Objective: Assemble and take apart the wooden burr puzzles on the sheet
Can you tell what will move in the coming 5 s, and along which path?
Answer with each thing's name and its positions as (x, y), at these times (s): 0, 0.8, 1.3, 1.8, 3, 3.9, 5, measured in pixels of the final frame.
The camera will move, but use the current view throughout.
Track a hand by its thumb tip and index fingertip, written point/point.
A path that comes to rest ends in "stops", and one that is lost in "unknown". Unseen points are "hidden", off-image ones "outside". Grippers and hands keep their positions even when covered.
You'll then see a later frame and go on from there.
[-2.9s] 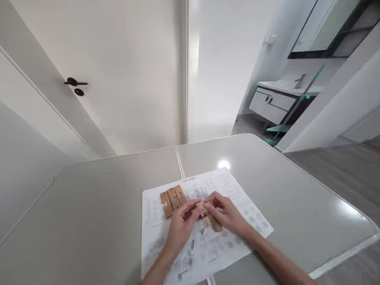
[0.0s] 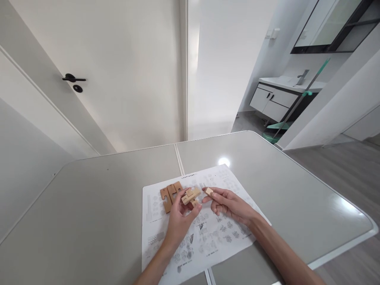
light wooden burr puzzle: (191, 197) (189, 196) (194, 200) (198, 205) (201, 209) (203, 209) (235, 176)
light notched wooden stick: (210, 192) (211, 194) (209, 200) (205, 202) hidden hidden hidden
left hand: (200, 204)/(191, 190) (198, 203)/(188, 188) (204, 209)/(193, 191) (209, 215)/(198, 194) (212, 221)/(205, 197) (209, 222)/(204, 198) (183, 210)/(172, 182)
right hand: (213, 194)/(203, 192) (209, 198)/(205, 195) (208, 204)/(205, 200) (209, 206)/(202, 201) (208, 203)/(218, 215) (208, 203)/(209, 217) (214, 185)/(218, 194)

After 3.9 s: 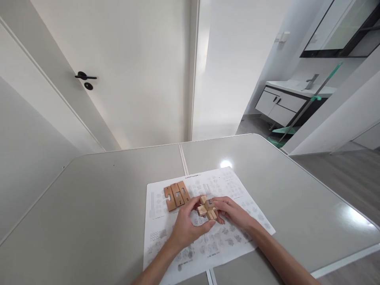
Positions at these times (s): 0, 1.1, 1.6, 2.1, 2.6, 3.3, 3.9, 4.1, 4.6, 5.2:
light wooden burr puzzle: (207, 208) (239, 177) stops
brown slotted wooden slat: (184, 192) (184, 192) (188, 192) (188, 192) (189, 192) (192, 193) (196, 190) (195, 186) (190, 198) (201, 178)
brown notched wooden slat: (177, 195) (178, 194) (180, 196) (181, 197) (183, 198) (184, 199) (186, 198) (185, 195) (183, 192) (186, 186)
brown C-notched wooden slat: (170, 199) (172, 201) (175, 202) (174, 201) (176, 202) (172, 201) (172, 194) stops
left hand: (212, 221)/(208, 198) (186, 208)/(176, 180) (188, 206)/(181, 182) (185, 209)/(179, 183) (187, 210)/(181, 184) (181, 206)/(181, 186) (188, 211)/(185, 186) (187, 206)/(181, 183) (189, 211)/(185, 183) (181, 192)/(187, 188)
right hand: (211, 202)/(212, 217) (218, 185)/(221, 195) (215, 188)/(219, 197) (214, 190)/(218, 198) (207, 196)/(209, 201) (194, 199)/(193, 195) (200, 197)/(197, 190) (200, 190)/(199, 192) (194, 202)/(196, 210) (205, 182)/(201, 188)

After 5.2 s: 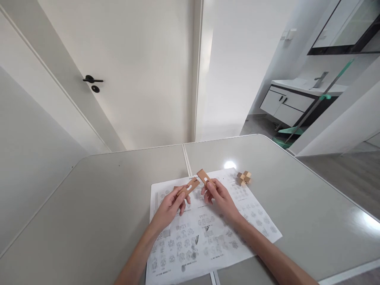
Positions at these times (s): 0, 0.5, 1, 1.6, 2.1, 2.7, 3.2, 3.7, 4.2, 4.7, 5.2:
brown slotted wooden slat: (205, 179) (201, 180) (197, 182) (196, 183) (195, 183) (193, 185) (189, 190) (189, 192) (182, 186) (162, 179) (173, 182)
brown notched wooden slat: (190, 187) (192, 192) (191, 191) (192, 192) (193, 192) (195, 190) (196, 187) (196, 187) (186, 179) (163, 174) (176, 177)
brown C-notched wooden slat: (175, 191) (175, 191) (175, 191) (175, 191) (175, 191) (175, 191) (175, 191) (175, 191) (175, 196) (174, 200) (190, 191)
left hand: (185, 192)/(191, 189) (190, 195)/(194, 192) (190, 195)/(195, 193) (190, 195)/(192, 192) (189, 195)/(188, 194) (190, 195)/(186, 194) (192, 194)/(192, 198) (193, 197)/(194, 206) (181, 190)/(183, 200) (163, 183)/(166, 192) (171, 186)/(174, 191)
right hand: (209, 183)/(204, 188) (207, 190)/(200, 179) (205, 196)/(199, 179) (207, 199)/(200, 181) (209, 199)/(198, 181) (206, 202)/(196, 184) (204, 204)/(193, 187) (204, 204)/(192, 190) (199, 204)/(192, 187) (173, 216)/(175, 183) (190, 206)/(194, 178)

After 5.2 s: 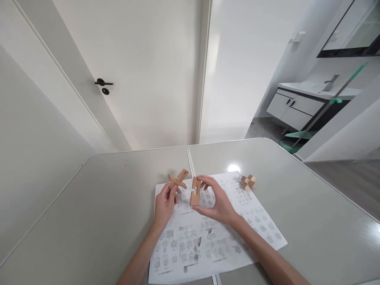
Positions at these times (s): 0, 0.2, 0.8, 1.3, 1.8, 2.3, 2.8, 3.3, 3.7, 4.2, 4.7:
brown slotted wooden slat: (178, 182) (187, 188) (198, 194) (199, 194) (201, 196) (201, 196) (200, 198) (202, 196) (202, 194) (226, 172) (231, 174)
brown notched wooden slat: (180, 177) (193, 184) (206, 197) (207, 197) (208, 199) (207, 200) (206, 199) (206, 197) (205, 196) (225, 174) (232, 174)
brown C-notched wooden slat: (195, 192) (202, 186) (200, 194) (201, 195) (201, 196) (201, 200) (201, 201) (202, 200) (203, 198) (224, 175) (231, 175)
left hand: (176, 186)/(179, 191) (184, 192)/(186, 197) (191, 202)/(193, 206) (191, 202)/(195, 205) (192, 203)/(197, 207) (193, 204)/(197, 207) (193, 203)/(196, 206) (192, 202)/(194, 206) (191, 200)/(196, 198) (190, 197)/(193, 195) (192, 198)/(195, 199)
right hand: (195, 206)/(199, 179) (201, 200)/(206, 173) (200, 210)/(197, 181) (203, 210)/(199, 181) (205, 213)/(195, 187) (205, 215)/(193, 191) (204, 216)/(196, 187) (207, 215)/(198, 187) (207, 212)/(199, 185) (225, 185)/(224, 166) (232, 183)/(230, 166)

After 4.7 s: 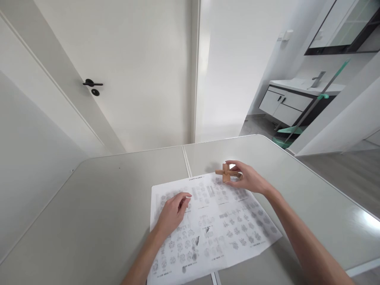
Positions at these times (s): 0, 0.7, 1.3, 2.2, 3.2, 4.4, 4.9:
left hand: (188, 199)/(191, 200) (189, 199)/(192, 202) (189, 198)/(191, 200) (188, 198)/(191, 201) (185, 197)/(188, 199) (167, 185)/(169, 188) (169, 187)/(171, 189)
right hand: (227, 182)/(225, 164) (227, 175)/(223, 170) (230, 170)/(224, 166) (215, 180)/(213, 176) (214, 196)/(212, 200) (247, 178)/(249, 177) (249, 176)/(250, 181)

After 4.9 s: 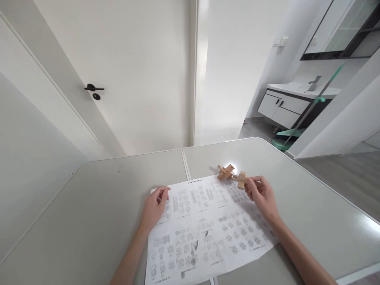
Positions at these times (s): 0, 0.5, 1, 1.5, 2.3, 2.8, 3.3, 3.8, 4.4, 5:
light wooden burr puzzle: (241, 180) (191, 200) (192, 207) (195, 210) (195, 209) (194, 206) (194, 203) (197, 204) (190, 203) (191, 203)
left hand: (168, 191)/(170, 192) (193, 211)/(191, 193) (194, 215)/(195, 202) (200, 220)/(197, 202) (201, 221)/(196, 202) (200, 216)/(196, 199) (196, 211)/(196, 197) (192, 205)/(195, 205) (185, 197)/(187, 200) (196, 211)/(194, 203)
right hand: (248, 179)/(248, 184) (197, 204)/(197, 201) (200, 213)/(197, 223) (195, 219)/(199, 217) (198, 214)/(201, 207) (194, 221)/(193, 196) (196, 216)/(193, 192) (196, 217)/(194, 198) (194, 220)/(195, 199) (200, 205)/(201, 208)

